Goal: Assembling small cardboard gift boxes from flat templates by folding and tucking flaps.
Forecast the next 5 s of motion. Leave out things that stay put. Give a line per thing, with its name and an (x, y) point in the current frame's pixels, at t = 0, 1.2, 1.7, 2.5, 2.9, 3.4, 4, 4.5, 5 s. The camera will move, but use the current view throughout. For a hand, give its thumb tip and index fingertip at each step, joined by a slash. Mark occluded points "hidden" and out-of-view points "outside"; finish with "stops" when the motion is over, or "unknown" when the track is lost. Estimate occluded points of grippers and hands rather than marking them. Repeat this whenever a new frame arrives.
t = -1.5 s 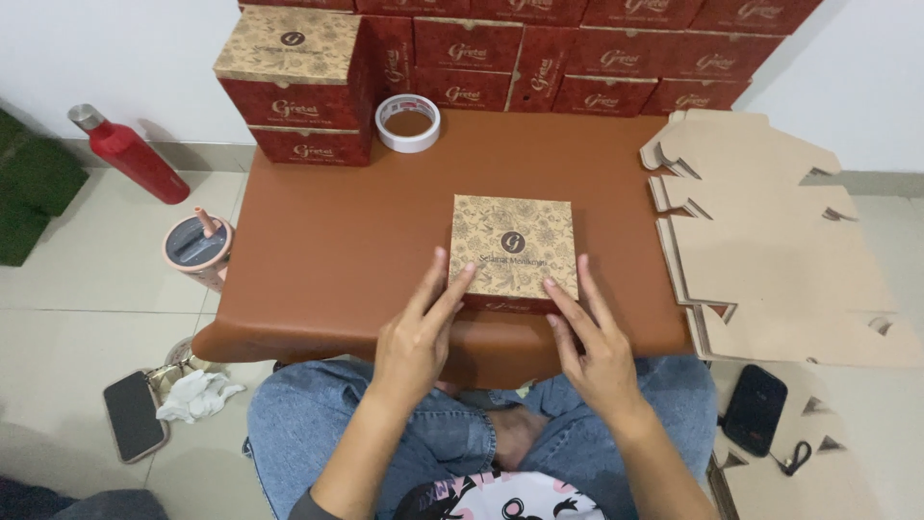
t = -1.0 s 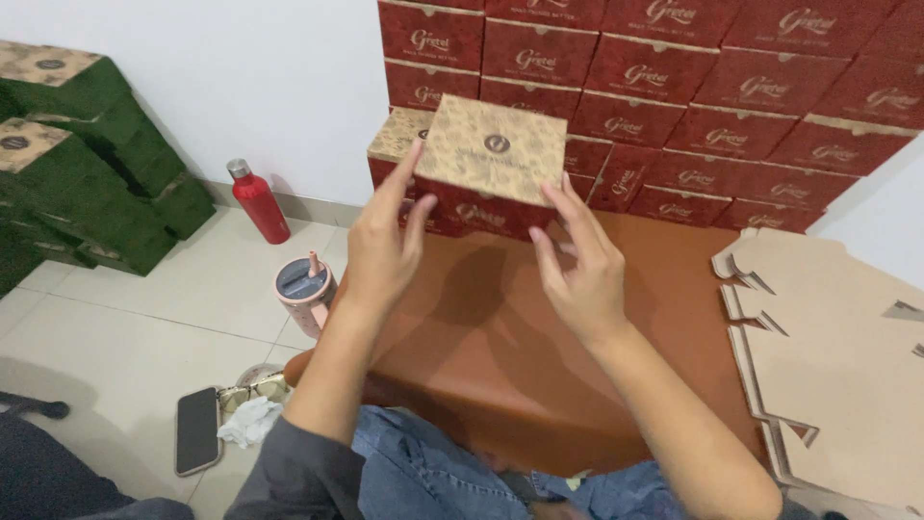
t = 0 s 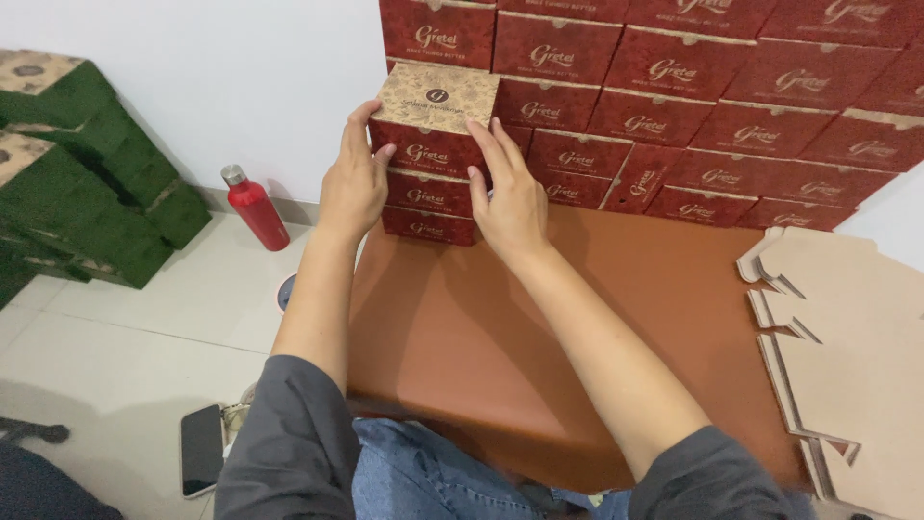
assembled red gift box with tan floral lid: (433, 116) (436, 157) stops
flat cardboard box template with red printed side: (852, 368) (852, 368) (852, 368) (886, 411) (881, 423) (887, 412) (912, 405) (704, 392) (630, 378)
left hand: (389, 144)/(377, 102) (586, 408)/(582, 361) (586, 412)/(580, 353) (747, 506)/(766, 440) outside/(796, 456) outside/(817, 464) outside/(798, 469) (558, 512)/(561, 403) (553, 493)/(578, 459)
right hand: (473, 172)/(467, 124) (630, 421)/(637, 376) (630, 415)/(644, 366) (786, 448)/(823, 438) (819, 452)/(813, 454) (829, 456)/(830, 459) outside (637, 405)/(641, 407) outside/(653, 450)

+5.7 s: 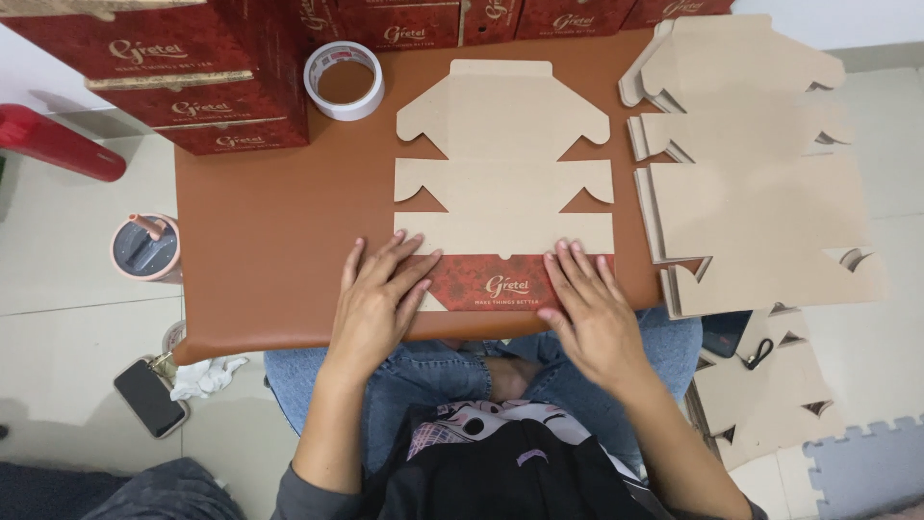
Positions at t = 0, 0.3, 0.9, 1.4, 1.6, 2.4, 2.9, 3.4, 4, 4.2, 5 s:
flat cardboard box template with red printed side: (504, 202) (504, 194) (513, 210) (487, 214) (481, 214) (477, 200) (490, 168) (458, 237) (456, 222) stops
left hand: (429, 284)/(442, 257) (428, 283)/(443, 257) (413, 342)/(442, 275) (391, 241)/(372, 238) (401, 238)/(373, 241) (395, 230)/(354, 176) (390, 184)/(382, 164) (377, 265)/(365, 271) (374, 231)/(382, 210) (375, 234)/(382, 213) (421, 205)/(419, 166)
right hand: (539, 309)/(545, 256) (434, 340)/(468, 262) (576, 314)/(557, 266) (582, 228)/(624, 175) (561, 219)/(599, 166) (500, 231)/(513, 174) (563, 168)/(586, 151) (549, 234)/(553, 221) (409, 260)/(433, 195) (373, 282)/(384, 214) (498, 188)/(485, 146)

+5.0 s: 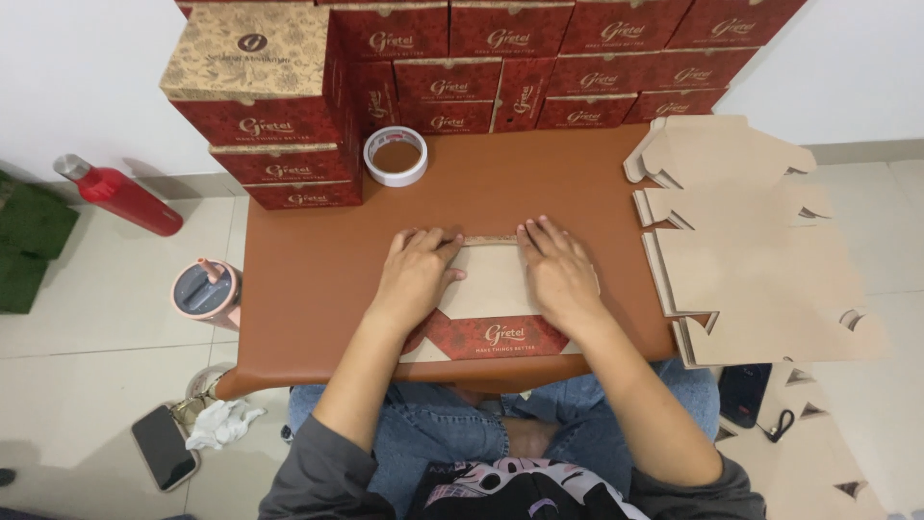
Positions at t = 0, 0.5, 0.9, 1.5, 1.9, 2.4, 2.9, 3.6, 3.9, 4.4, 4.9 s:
flat cardboard box template with red printed side: (494, 296) (502, 301) (495, 297) (495, 300) (496, 290) (507, 304) (500, 304) (489, 307) (456, 307) (467, 301) (481, 291)
left hand: (462, 279)/(461, 245) (462, 280)/(457, 254) (456, 281)/(474, 246) (460, 281)/(474, 247) (463, 269)/(419, 217) (464, 314)/(450, 285) (506, 314)/(460, 251) (429, 280)/(423, 303) (375, 277)/(371, 280) (307, 402)/(358, 358) (379, 376)/(382, 373)
right hand: (530, 267)/(519, 231) (488, 280)/(487, 243) (555, 295)/(581, 270) (510, 304)/(525, 263) (517, 313)/(531, 265) (521, 325)/(533, 274) (516, 330)/(522, 277) (542, 245)/(579, 179) (481, 440)/(454, 352) (636, 302)/(602, 305) (457, 387)/(455, 337)

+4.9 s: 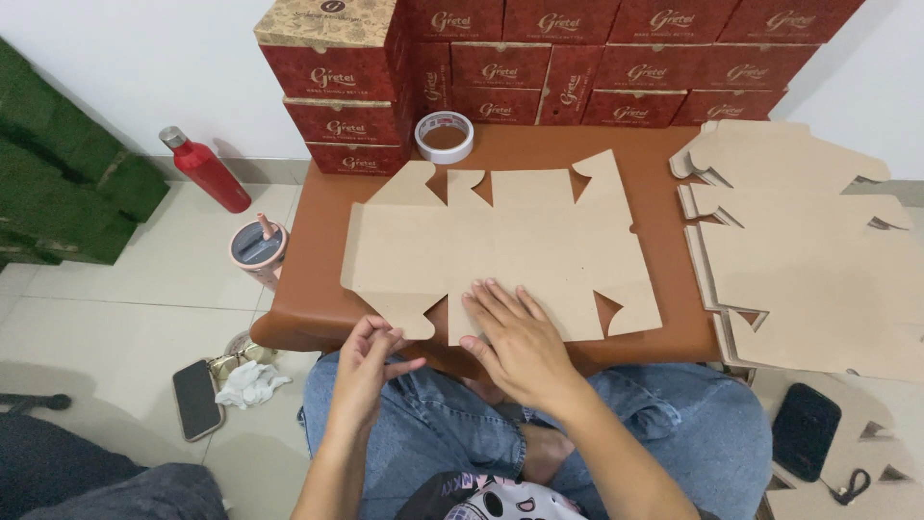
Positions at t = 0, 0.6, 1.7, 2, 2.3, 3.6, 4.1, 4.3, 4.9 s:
flat cardboard box template with red printed side: (498, 250) (544, 252) (549, 252) (544, 250) (524, 252) (487, 247) (480, 232) (479, 236) (479, 246)
left hand: (391, 329)/(394, 328) (494, 336)/(490, 286) (497, 335)/(469, 271) (507, 337)/(454, 255) (420, 315)/(402, 277) (512, 359)/(526, 299) (502, 279)/(491, 227) (493, 285)/(498, 270) (440, 372)/(454, 285)
right hand: (464, 339)/(468, 296) (543, 277)/(571, 233) (527, 295)/(529, 264) (510, 282)/(509, 234) (518, 312)/(530, 250) (638, 309)/(622, 295) (596, 315)/(597, 278) (570, 326)/(565, 285) (477, 342)/(479, 280)

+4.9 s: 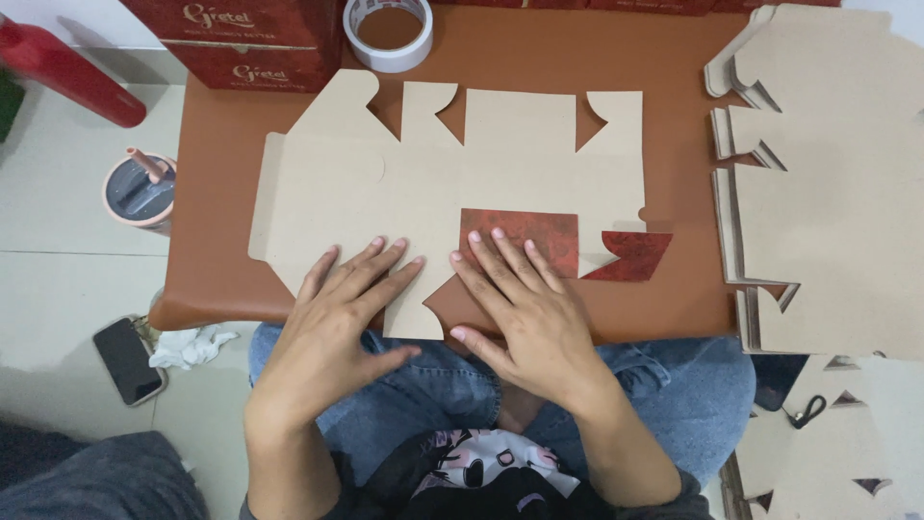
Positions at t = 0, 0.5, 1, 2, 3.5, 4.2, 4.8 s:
flat cardboard box template with red printed side: (455, 209) (465, 225) (462, 227) (474, 237) (462, 230) stops
left hand: (408, 366)/(422, 262) (416, 286)/(410, 209) (406, 277)/(421, 245) (462, 349)/(494, 325) (468, 331)/(495, 296) (460, 320)/(489, 291) (459, 323)/(490, 301)
right hand: (453, 331)/(455, 254) (465, 351)/(452, 292) (431, 370)/(418, 296) (668, 164)/(675, 107) (613, 168)/(612, 128) (601, 183)/(588, 113) (587, 189)/(588, 104)

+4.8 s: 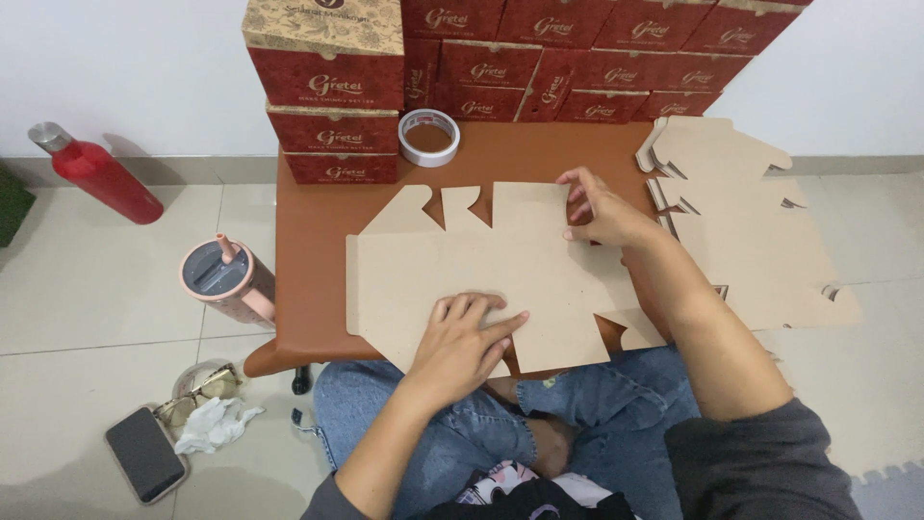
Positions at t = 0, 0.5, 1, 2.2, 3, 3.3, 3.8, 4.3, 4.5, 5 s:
flat cardboard box template with red printed side: (491, 277) (482, 286) (485, 296) (503, 286) (500, 294) (495, 293) (504, 295) (510, 274) (506, 276) (512, 270)
left hand: (505, 342)/(524, 324) (502, 346)/(520, 324) (503, 352)/(523, 325) (494, 314)/(487, 291) (487, 303)/(463, 255) (477, 314)/(448, 263) (496, 304)/(503, 279) (529, 314)/(538, 271) (530, 383)/(556, 339) (551, 314)/(555, 318)
right hand: (570, 240)/(562, 182) (570, 250)/(565, 224) (528, 286)/(531, 230) (465, 275)/(457, 246) (641, 300)/(612, 273) (650, 344)/(629, 321) (639, 339)/(622, 324) (639, 333)/(624, 322) (638, 334)/(625, 324) (636, 325)/(630, 321)

